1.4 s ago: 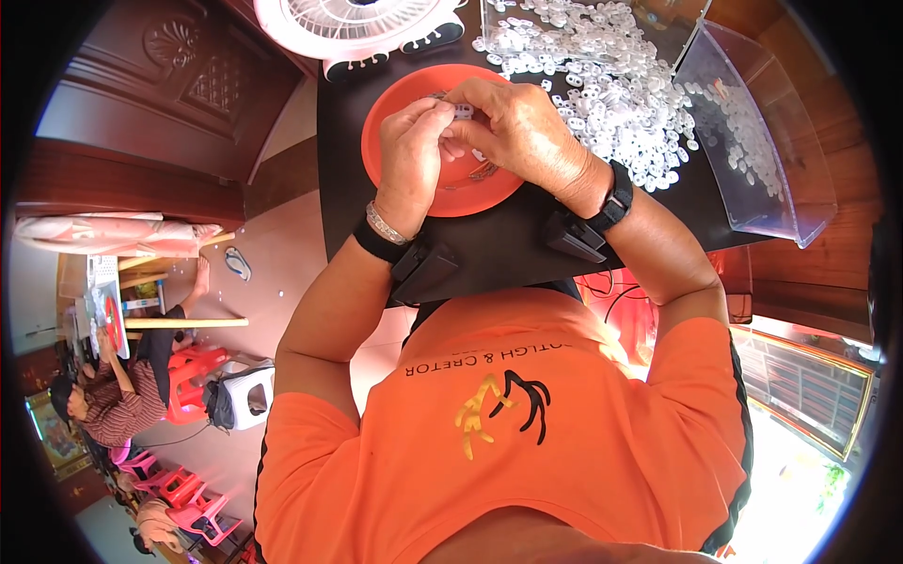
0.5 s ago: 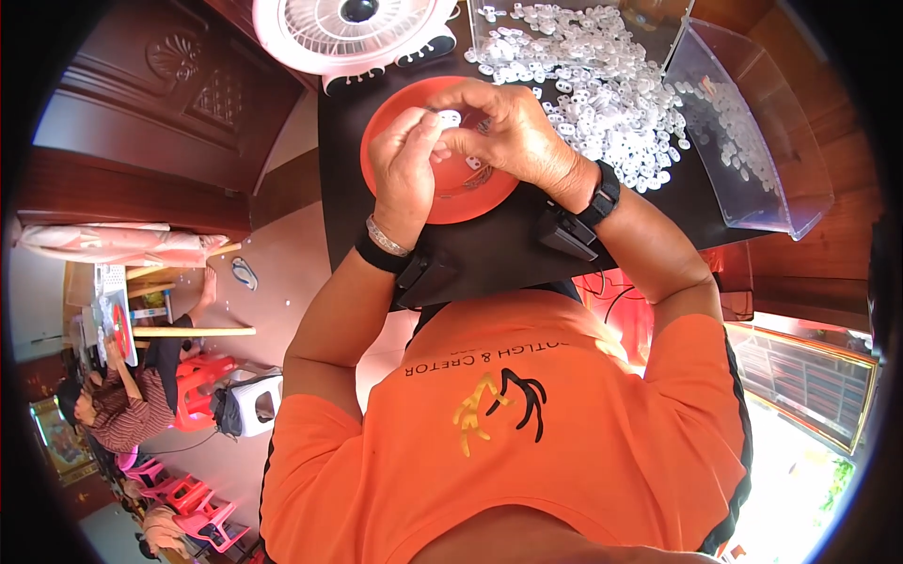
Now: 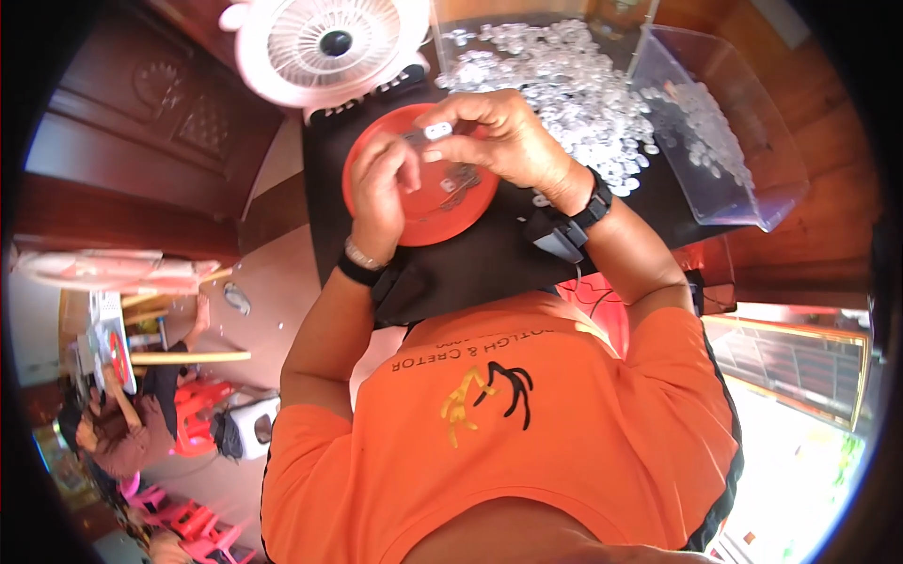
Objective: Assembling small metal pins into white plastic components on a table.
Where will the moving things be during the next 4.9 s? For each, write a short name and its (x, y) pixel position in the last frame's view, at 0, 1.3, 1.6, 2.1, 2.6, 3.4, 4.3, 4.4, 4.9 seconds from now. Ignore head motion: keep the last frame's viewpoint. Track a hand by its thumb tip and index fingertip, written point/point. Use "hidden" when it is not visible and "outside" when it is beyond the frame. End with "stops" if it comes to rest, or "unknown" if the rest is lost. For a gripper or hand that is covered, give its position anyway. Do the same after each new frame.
white plastic component: (447, 185) (447, 185) (447, 185) (440, 171) (432, 157) (414, 147) (429, 158) stops
left hand: (393, 144)/(408, 163) (407, 150)/(417, 163) (387, 143)/(400, 154) (382, 140)/(395, 149) (417, 154)/(423, 161) (405, 150)/(408, 166) (420, 158)/(423, 173) (421, 158)/(424, 173) (425, 164)/(427, 176)
right hand: (433, 154)/(424, 129) (551, 122)/(557, 118) (514, 127)/(512, 119) (451, 180)/(447, 173) (430, 151)/(422, 145) (454, 165)/(454, 156) (442, 153)/(432, 148) stops

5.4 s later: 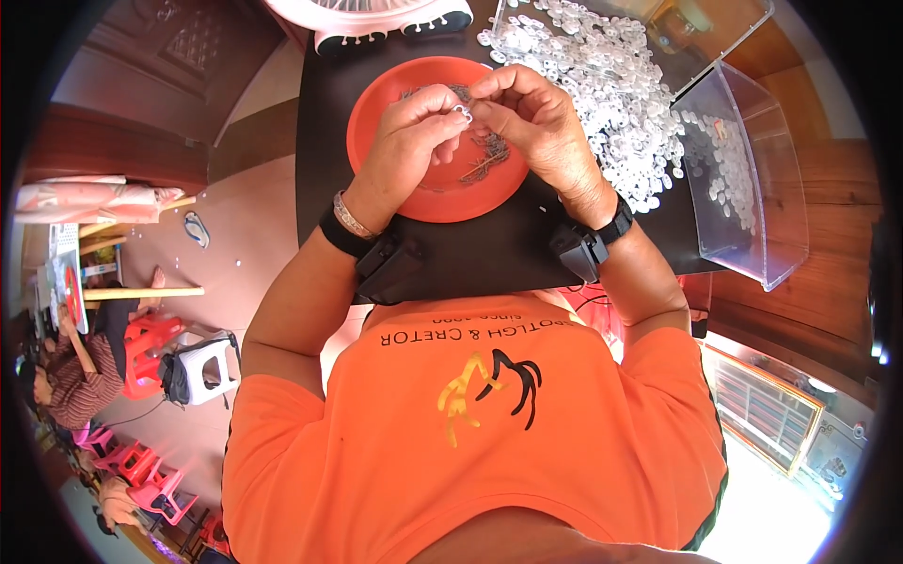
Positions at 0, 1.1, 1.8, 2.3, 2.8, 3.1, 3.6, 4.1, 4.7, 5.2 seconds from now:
small metal pin: (471, 103) (470, 108) (468, 117) (470, 118) (468, 122) (469, 113) (466, 111) (466, 120) (470, 114) hidden
right hand: (479, 109)/(475, 99) (480, 118)/(473, 105) (480, 123)/(470, 111) (482, 125)/(469, 113) (479, 126)/(468, 117) (479, 119)/(468, 111) (476, 117)/(467, 107) (476, 122)/(467, 116) (488, 98)/(479, 98) (472, 117)/(472, 115)

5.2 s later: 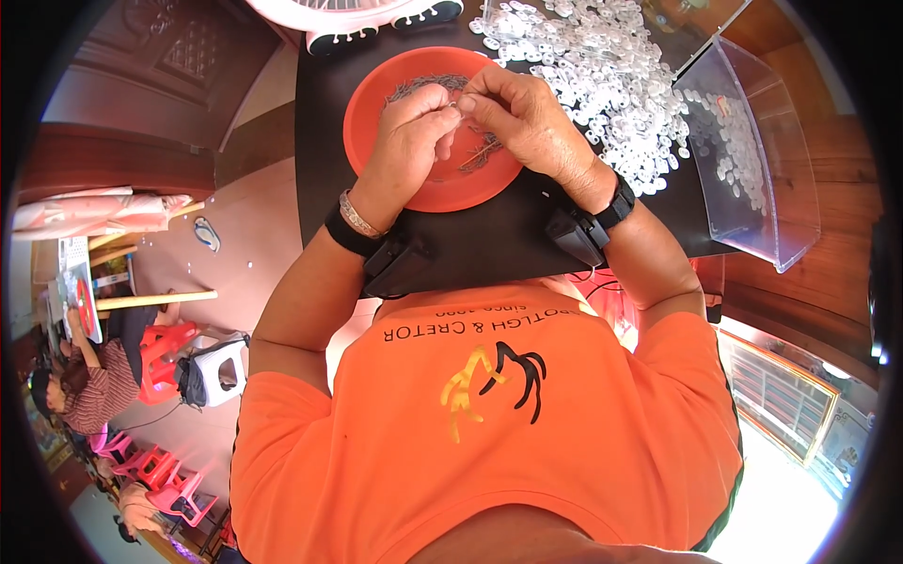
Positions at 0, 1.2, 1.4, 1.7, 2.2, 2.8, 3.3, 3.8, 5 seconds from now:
white oval plastic cap: hidden (535, 59) (496, 68) (462, 93) (462, 91) (467, 80) (464, 83) (464, 84) (460, 90)
left hand: (453, 111)/(451, 130) (438, 96)/(445, 114) (442, 96)/(453, 114) (443, 95)/(459, 109) (433, 92)/(451, 105) (440, 96)/(450, 112) (445, 101)/(451, 113) (447, 101)/(452, 115) unknown
right hand: (465, 105)/(466, 104) (545, 68)/(545, 59) (508, 73)/(501, 58) (479, 97)/(465, 76) (479, 101)/(458, 85) (481, 87)/(466, 73) (479, 86)/(467, 75) (479, 87)/(469, 78) (475, 93)/(463, 86)

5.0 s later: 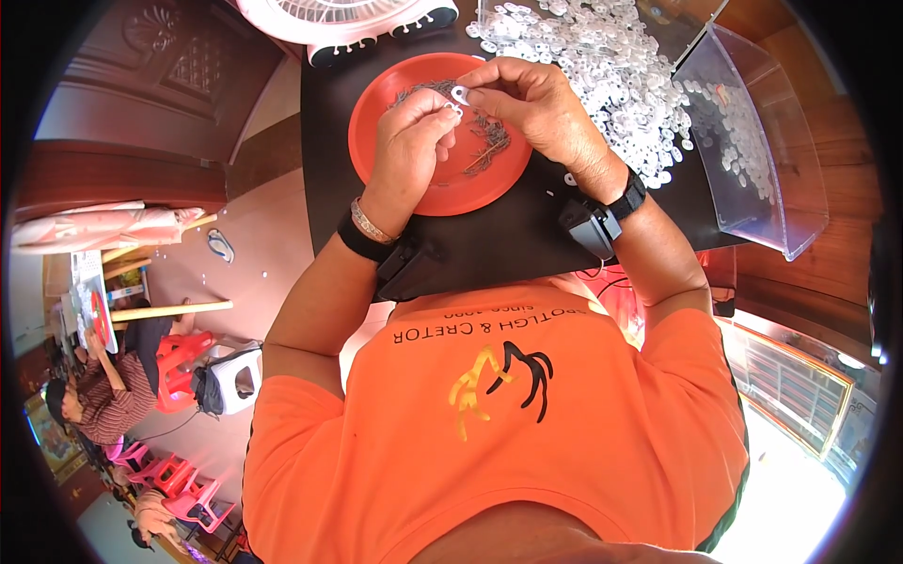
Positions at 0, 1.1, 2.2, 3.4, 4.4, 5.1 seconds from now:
white oval plastic cap: (460, 94) (457, 105) (460, 114) hidden hidden hidden
right hand: (474, 97)/(463, 90) (459, 124)/(453, 97) (455, 125)/(453, 106) (527, 74)/(528, 70) (466, 108)/(466, 100) (473, 108)/(469, 94)

